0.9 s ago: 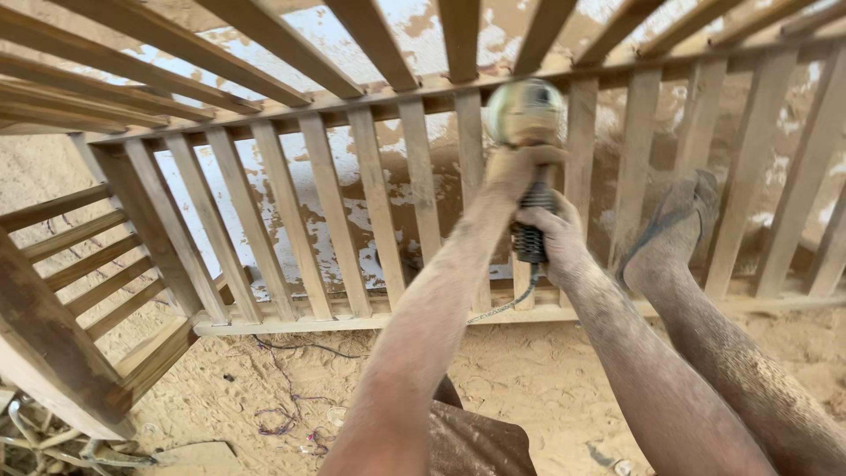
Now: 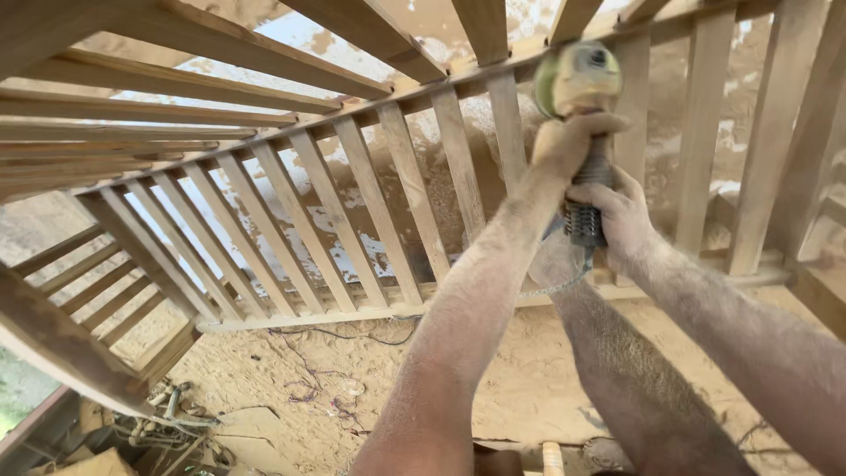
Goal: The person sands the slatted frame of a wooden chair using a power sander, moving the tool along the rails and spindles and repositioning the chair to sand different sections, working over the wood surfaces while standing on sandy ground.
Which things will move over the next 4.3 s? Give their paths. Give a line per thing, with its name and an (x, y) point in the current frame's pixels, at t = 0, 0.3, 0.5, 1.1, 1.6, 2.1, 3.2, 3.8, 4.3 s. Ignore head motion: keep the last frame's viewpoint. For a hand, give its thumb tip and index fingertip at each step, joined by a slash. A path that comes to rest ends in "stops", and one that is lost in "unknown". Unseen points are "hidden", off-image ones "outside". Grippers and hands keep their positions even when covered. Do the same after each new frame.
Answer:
corded disc sander: (586, 132) (493, 164) (449, 174) (585, 135) (779, 102) (796, 94) (722, 132) (516, 366) outside
left hand: (623, 122)/(606, 130) (516, 150)/(512, 146) (460, 139)/(456, 132) (611, 119)/(597, 123) (840, 84)/(802, 99) outside/(815, 97) (773, 140)/(737, 139) (538, 382)/(531, 362) outside
right hand: (575, 189)/(575, 174) (505, 220)/(518, 172) (455, 225)/(461, 194) (594, 189)/(592, 163) (760, 168)/(753, 148) (773, 157)/(763, 138) (680, 200)/(678, 175) (511, 444)/(521, 389) outside

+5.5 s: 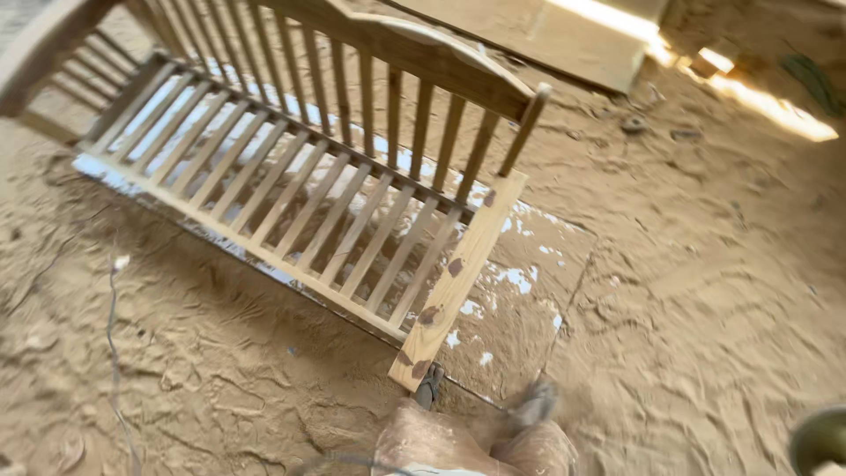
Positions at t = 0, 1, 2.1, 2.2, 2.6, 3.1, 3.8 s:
corded disc sander: (822, 446) (424, 406) (507, 207) (503, 205) (515, 220) (521, 228) (508, 258)
left hand: (287, 456)/(279, 451) (429, 399)/(438, 394) (520, 200)/(522, 207) (516, 201)/(515, 205) (535, 214)/(523, 219) (541, 216)/(528, 223) (532, 249)/(517, 250)
right hand: (626, 448)/(622, 429) (449, 434)/(444, 413) (520, 228)/(516, 228) (516, 225)/(510, 222) (538, 241)/(527, 239) (547, 255)/(533, 247) (540, 290)/(526, 280)

